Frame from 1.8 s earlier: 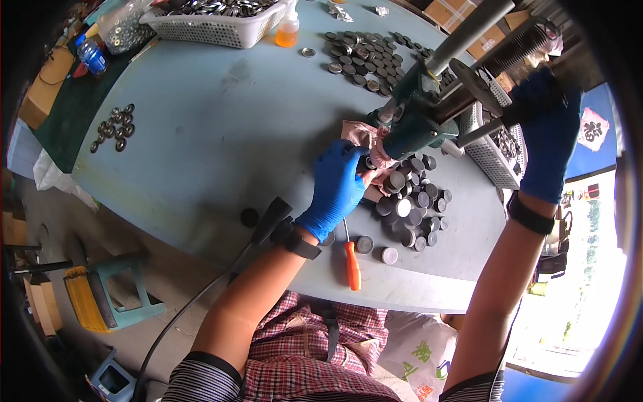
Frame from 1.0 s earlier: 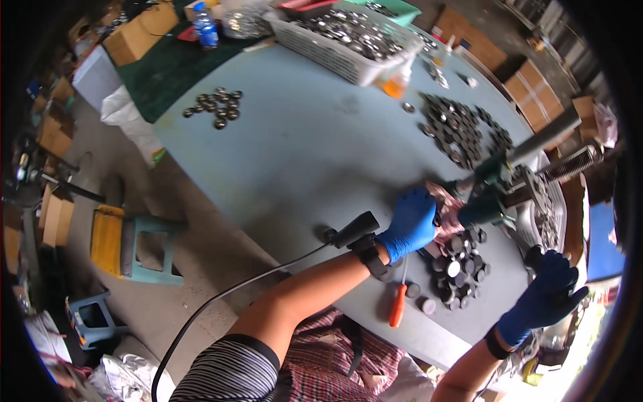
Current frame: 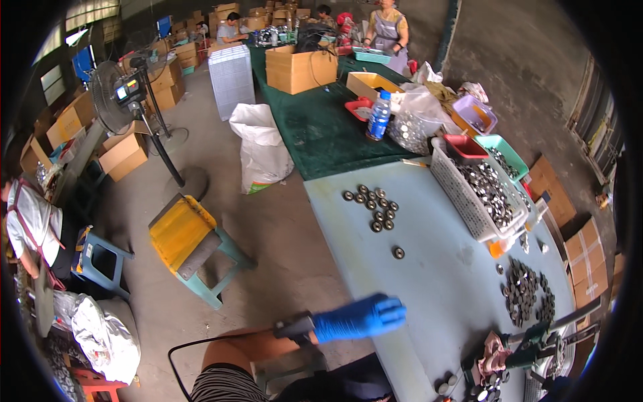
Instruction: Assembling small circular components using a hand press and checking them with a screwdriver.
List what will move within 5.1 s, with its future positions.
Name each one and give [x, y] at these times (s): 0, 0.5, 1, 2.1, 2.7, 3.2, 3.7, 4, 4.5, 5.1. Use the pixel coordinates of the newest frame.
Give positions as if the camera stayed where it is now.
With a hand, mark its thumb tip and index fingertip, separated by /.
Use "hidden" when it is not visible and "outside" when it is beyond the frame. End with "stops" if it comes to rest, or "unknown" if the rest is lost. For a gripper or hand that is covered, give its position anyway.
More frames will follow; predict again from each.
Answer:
orange-handled screwdriver: [449, 388] [449, 388] [449, 388] [449, 388] [449, 388] [449, 388] [449, 388] [449, 388] [441, 390] [447, 348]
hand press lever with black grip: hidden hidden [549, 382] [557, 374] [564, 357] stops
left hand: [388, 323]/[396, 319] [291, 258]/[287, 241] [342, 324]/[343, 314] [384, 366]/[391, 360] [451, 395]/[466, 390] [458, 401]/[478, 382] outside/[483, 396] outside outside [417, 376]/[434, 372]

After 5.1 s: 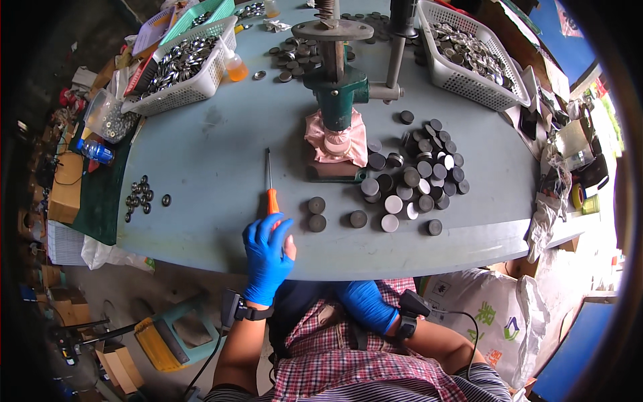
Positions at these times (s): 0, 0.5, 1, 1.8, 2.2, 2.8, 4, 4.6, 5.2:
dark round disc: hidden [374, 281] [390, 287] [396, 279] [446, 238] [492, 203] stops
dark round disc: [434, 227] [434, 227] [434, 227] [434, 227] [434, 227] [436, 234] [481, 218] [501, 214] [501, 214]
dark round disc: hidden hidden hidden hidden hidden hidden [415, 179] [429, 234] [467, 225]
left hand: [287, 240]/[289, 222] [353, 294]/[351, 276] [373, 289]/[372, 268] [376, 289]/[372, 263] [393, 265]/[401, 240] [418, 251]/[426, 223] [409, 188]/[408, 164] [412, 247]/[421, 220] [420, 214]/[416, 189]
right hand: [342, 283]/[336, 271] [378, 289]/[370, 273] [388, 286]/[372, 268] [388, 299]/[379, 298] [432, 245]/[442, 227] [428, 245]/[429, 223] [470, 227]/[479, 213] [427, 274]/[423, 275] [461, 229]/[470, 214]

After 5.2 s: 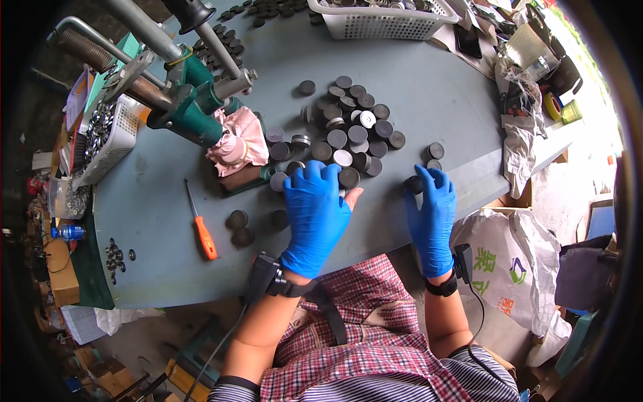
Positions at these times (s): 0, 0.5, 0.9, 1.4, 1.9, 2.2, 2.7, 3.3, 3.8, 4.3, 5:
dark round disc: [413, 185] [435, 170] [435, 170] [435, 170] [435, 170] [435, 170] [435, 170] [435, 170] [435, 170] [435, 170] hidden
dark round disc: hidden [361, 223] [347, 229] [348, 227] [384, 201] [413, 184] [412, 184] [412, 184] [412, 184] [412, 184] hidden
dark round disc: hidden hidden hidden hidden hidden hidden [327, 223] [327, 233] [325, 236] [341, 239] [336, 221]
left hand: [353, 190]/[336, 165] [360, 238]/[354, 205] [344, 243]/[337, 215] [343, 242]/[339, 215] [328, 199]/[315, 174] [322, 185]/[312, 162] [333, 239]/[323, 210] [327, 248]/[316, 219] [326, 252]/[314, 224] [339, 253]/[326, 227] [327, 238]/[319, 226]
right hand: [412, 190]/[416, 170] [370, 217]/[351, 210] [376, 259]/[361, 263] [360, 237]/[352, 211] [386, 210]/[387, 186] [410, 195]/[419, 170] [369, 225]/[354, 208] [356, 234]/[342, 252] [360, 257]/[338, 260] [350, 235]/[339, 232] [356, 222]/[349, 210]

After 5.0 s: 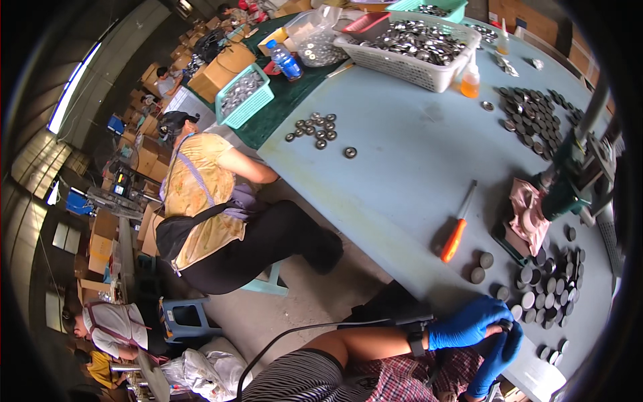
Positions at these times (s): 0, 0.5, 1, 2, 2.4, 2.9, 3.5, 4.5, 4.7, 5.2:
dark round disc: [505, 325] [512, 319] hidden hidden hidden hidden hidden [520, 359] [529, 367] [535, 380]
left hand: [500, 332]/[506, 320] [510, 327]/[519, 309] [519, 319]/[525, 304] [518, 319]/[517, 307] [516, 319]/[517, 309] [514, 315]/[517, 307] [510, 315]/[515, 305] [497, 357]/[513, 344] [497, 365]/[513, 355] [504, 378]/[518, 370]
right hand: [504, 335]/[509, 325] [518, 322]/[519, 313] [522, 301]/[524, 290] [525, 295]/[530, 283] [525, 300]/[532, 288] [522, 299]/[530, 287] [516, 297]/[527, 283] [497, 358]/[512, 351] [492, 368]/[511, 361] [500, 379]/[516, 376]

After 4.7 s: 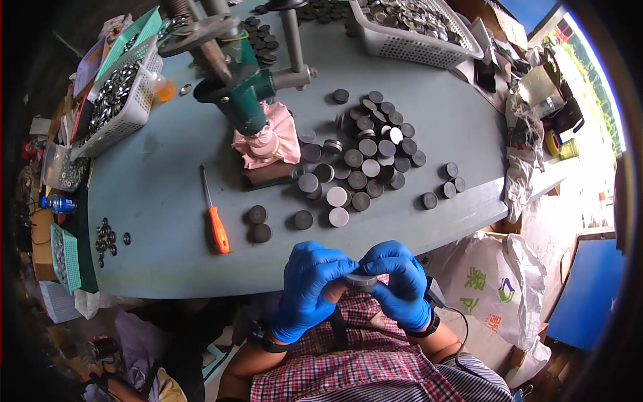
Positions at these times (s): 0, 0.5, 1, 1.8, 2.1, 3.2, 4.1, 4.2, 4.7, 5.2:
dark round disc: [361, 280] [411, 267] [411, 277] [401, 232] [431, 205] [463, 187] stops
dark round disc: hidden hidden hidden hidden hidden [397, 220] [438, 177] stops
dark round disc: hidden hidden hidden hidden hidden hidden [387, 245] [385, 246] [410, 213] [427, 206]
left hand: [356, 282]/[354, 266] [386, 279]/[388, 264] [391, 291]/[385, 261] [360, 250]/[355, 221] [354, 212]/[347, 187] [367, 228]/[364, 202] [387, 261]/[385, 230] [386, 264]/[381, 232] [381, 209]/[384, 175] [376, 199]/[382, 169]
right hand: [355, 289]/[363, 270] [382, 284]/[395, 270] [401, 274]/[385, 257] [387, 244]/[391, 222] [421, 214]/[428, 196] [390, 230]/[394, 210] [403, 248]/[394, 232] [399, 265]/[386, 259] [407, 222]/[413, 204] [403, 220]/[404, 203]

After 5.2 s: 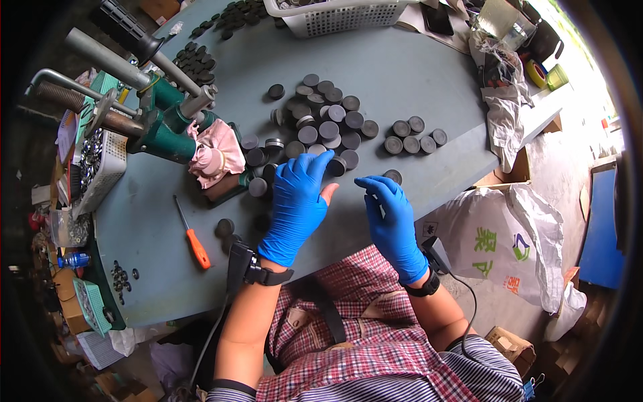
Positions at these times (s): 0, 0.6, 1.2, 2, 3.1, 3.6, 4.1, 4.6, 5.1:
dark round disc: [336, 167] [350, 191] [343, 221] [391, 176] stops
dark round disc: hidden [348, 160] [348, 160] [353, 168] [359, 221] [352, 253] [348, 292] [351, 311] [359, 268]
left hand: [335, 184]/[330, 153] [343, 201]/[344, 173] [341, 227]/[336, 200] [352, 182]/[344, 160] [347, 233]/[353, 202] [354, 258]/[345, 239] [351, 283]/[341, 273] [353, 306]/[344, 294] [363, 277]/[347, 254]
right hand: [368, 200]/[363, 182] [365, 207]/[361, 187] [378, 236]/[358, 221] [395, 193]/[394, 169] [367, 220]/[349, 207] [358, 259]/[361, 236] [353, 290]/[352, 273] [351, 305]/[355, 293] [364, 263]/[351, 250]

